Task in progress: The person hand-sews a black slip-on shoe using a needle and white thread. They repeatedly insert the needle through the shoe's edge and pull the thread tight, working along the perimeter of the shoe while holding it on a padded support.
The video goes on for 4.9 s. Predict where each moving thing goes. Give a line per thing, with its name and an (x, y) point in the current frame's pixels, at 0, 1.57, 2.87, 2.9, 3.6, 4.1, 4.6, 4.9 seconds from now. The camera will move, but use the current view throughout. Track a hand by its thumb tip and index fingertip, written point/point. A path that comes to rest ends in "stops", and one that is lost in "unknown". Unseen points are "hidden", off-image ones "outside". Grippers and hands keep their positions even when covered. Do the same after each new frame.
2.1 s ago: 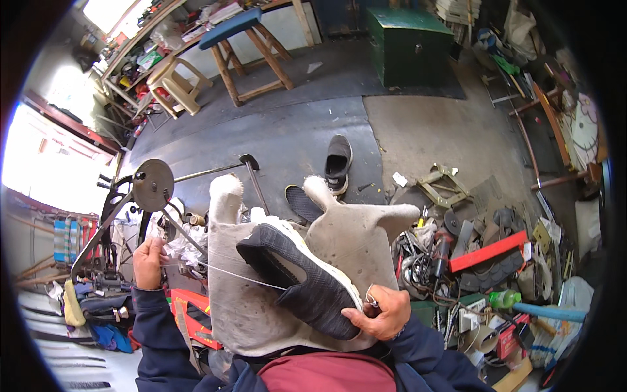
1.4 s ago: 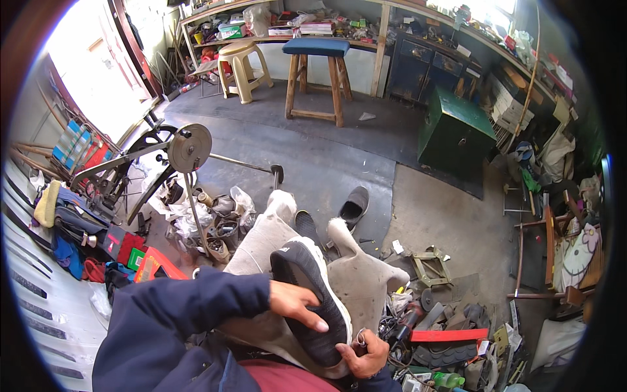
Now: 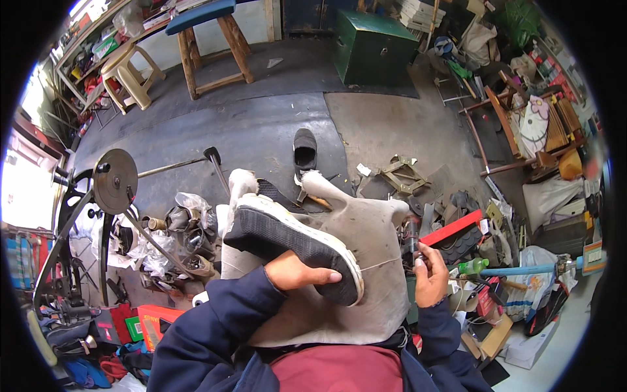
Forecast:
black slip-on shoe with white sole: (296, 247) (302, 250) (316, 242) (316, 241) (337, 255) (335, 262) stops
sewing awl needle: (418, 257) (374, 286) (385, 273) (387, 274) (407, 271) stops
white sewing thread: (384, 263) (383, 257) (383, 257) (383, 257) (350, 259) (325, 261) (323, 250) hidden
left hand: (337, 279)/(344, 259) (339, 298)/(343, 272) (366, 274)/(344, 280) (366, 273)/(346, 279) (327, 274)/(329, 268) (316, 262)/(316, 258) (319, 244)/(325, 258) (361, 262)/(365, 275)
right hand: (420, 262)/(419, 248) (380, 291)/(364, 288) (378, 278)/(372, 274) (380, 277)/(374, 273) (405, 276)/(398, 272) stops

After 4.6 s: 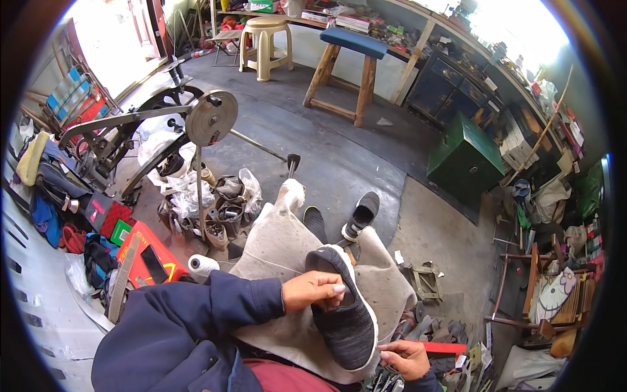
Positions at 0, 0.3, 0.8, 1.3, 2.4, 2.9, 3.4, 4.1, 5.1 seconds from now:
sewing awl needle: (385, 353) (385, 352) (385, 352) (378, 354) (396, 361) (377, 354) (380, 353) (369, 350) (409, 354)
white sewing thread: (344, 293) hidden hidden hidden (383, 339) (315, 297) (315, 300) (318, 293) (305, 285)
left hand: (345, 287)/(340, 301) (366, 320)/(356, 334) (378, 329)/(354, 338) (370, 326)/(347, 333) (360, 313)/(358, 326) (306, 292)/(281, 279) (348, 356)/(354, 351) (361, 338)/(362, 335) (366, 333)/(365, 330)
right hand: (381, 355)/(378, 349) (381, 354)/(377, 349) (380, 352)/(377, 347) (362, 360)/(369, 355) (382, 359)/(391, 361) (350, 352)/(373, 352) (373, 352)/(375, 354) (368, 359)/(368, 348) (409, 351)/(394, 357)

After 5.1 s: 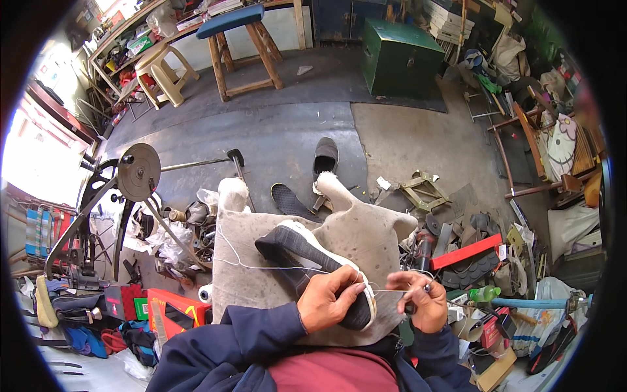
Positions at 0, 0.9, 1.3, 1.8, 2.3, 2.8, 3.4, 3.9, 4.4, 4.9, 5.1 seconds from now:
black slip-on shoe with white sole: (315, 267) (317, 276) (314, 273) (312, 274) (314, 273) (314, 269) (309, 259) (314, 262) (313, 263) (313, 262) (303, 263)
sewing awl needle: (421, 288) (380, 296) (379, 299) (379, 300) (380, 301) (379, 303) (410, 284) (395, 303) (371, 310) (374, 301) (372, 301)
white sewing thread: (274, 269) (242, 251) (241, 256) (238, 263) (268, 267) (318, 279) (381, 288) (383, 263) stops
left hand: (361, 287)/(360, 283) (299, 248)/(314, 251) (174, 193)/(186, 191) (181, 207)/(192, 212) (245, 252)/(244, 237) (343, 300)/(341, 299) (345, 288)/(351, 280) (340, 290)/(346, 278) (339, 290)/(344, 275) (338, 303)/(353, 283) (341, 309)/(343, 293)
right hand: (419, 285)/(407, 297) (354, 309)/(383, 303) (354, 308)/(382, 304) (355, 307)/(381, 306) (356, 317)/(379, 305) (357, 321)/(379, 305) (399, 287)/(400, 281) (397, 312)/(396, 295) (374, 323)/(368, 300) (381, 307)/(366, 300) (377, 305)/(364, 300)

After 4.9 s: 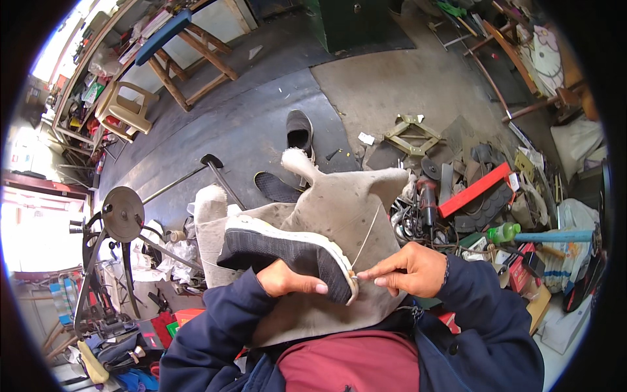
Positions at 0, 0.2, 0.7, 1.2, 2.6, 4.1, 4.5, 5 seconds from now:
black slip-on shoe with white sole: (290, 255) (287, 255) (291, 249) (294, 246) (312, 253) (295, 259) (302, 252) (305, 255)
sewing awl needle: (370, 279) (368, 279) (375, 273) (376, 267) (400, 257) (395, 262) (392, 269) (420, 259)
white sewing thread: (367, 235) (367, 235) (367, 235) (367, 235) hidden hidden hidden (393, 260)
left hand: (327, 292)/(340, 266) (336, 295)/(338, 275) (353, 282)/(336, 289) (359, 274)/(343, 285) (300, 269)/(299, 264) (338, 271)/(347, 278) (345, 262)/(348, 264) (333, 250)/(352, 260)
right hand: (378, 285)/(361, 280) (375, 283)/(360, 279) (377, 280)/(367, 275) (370, 272)/(365, 269) (394, 263)/(389, 259) (388, 268)/(385, 262) (378, 286)/(387, 272) (423, 268)/(410, 245)

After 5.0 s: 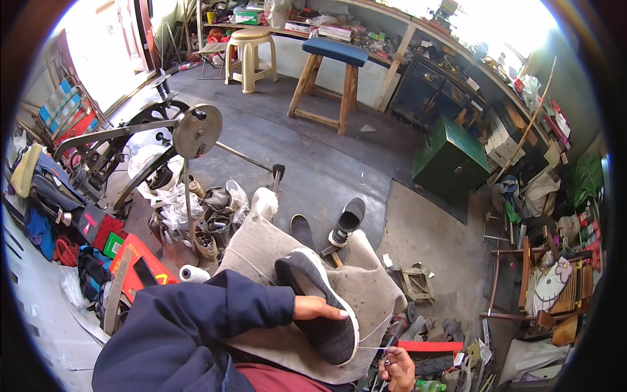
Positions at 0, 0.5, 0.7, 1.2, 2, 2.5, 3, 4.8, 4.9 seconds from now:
sewing awl needle: (386, 359) (391, 354) (362, 354) (361, 351) (363, 356) (354, 357) (412, 363) (355, 353) (356, 353)
white sewing thread: (372, 348) (375, 330) (367, 335) (287, 271) (297, 303) (294, 301) (299, 298) (235, 261) (234, 261)
left hand: (349, 315)/(343, 330) (342, 310)/(339, 323) (334, 310)/(316, 320) (254, 222)/(245, 231) (352, 348)/(356, 344) (351, 337)/(349, 336) (351, 333)/(349, 332) (210, 182)/(213, 194) (209, 181)/(209, 193)
right hand: (386, 365)/(384, 347) (401, 357)/(392, 366) (333, 355)/(357, 357) (335, 352)/(360, 352) (364, 361)/(359, 355) (354, 358)/(349, 353) (432, 350)/(426, 339) (333, 350)/(353, 357) (333, 351)/(353, 357)

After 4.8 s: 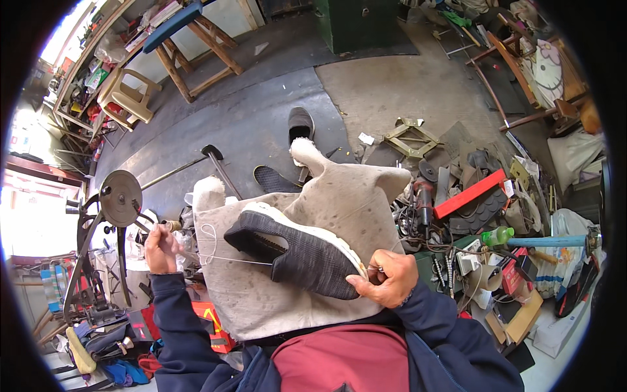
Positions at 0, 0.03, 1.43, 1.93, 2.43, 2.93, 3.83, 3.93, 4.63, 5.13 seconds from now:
black slip-on shoe with white sole: (296, 252) (296, 252) (283, 237) (286, 236) (287, 234) (287, 236) (295, 219) stops
sewing awl needle: (376, 269) (376, 269) (430, 217) (365, 264) (367, 256) (370, 249) (372, 237) (375, 237) (369, 240) (369, 242)
white sewing thread: (227, 259) (226, 260) (376, 237) (368, 242) (214, 240) stops
left hand: (155, 224)/(164, 229) (153, 225)/(162, 231) (325, 250)/(330, 238) (324, 250)/(330, 236) (327, 263)/(337, 238) (346, 255)/(336, 258) (360, 240)/(345, 243) (361, 239)/(346, 241) (363, 242)/(351, 236) (366, 244)/(354, 237)
right hand: (350, 281)/(377, 275) (350, 283)/(377, 276) (425, 221)/(427, 204) (371, 277)/(360, 254) (376, 267)/(360, 253) (377, 255)/(362, 250) (375, 243)/(365, 233) (373, 242)/(365, 236) (372, 244)/(363, 235) (367, 248)/(362, 245)

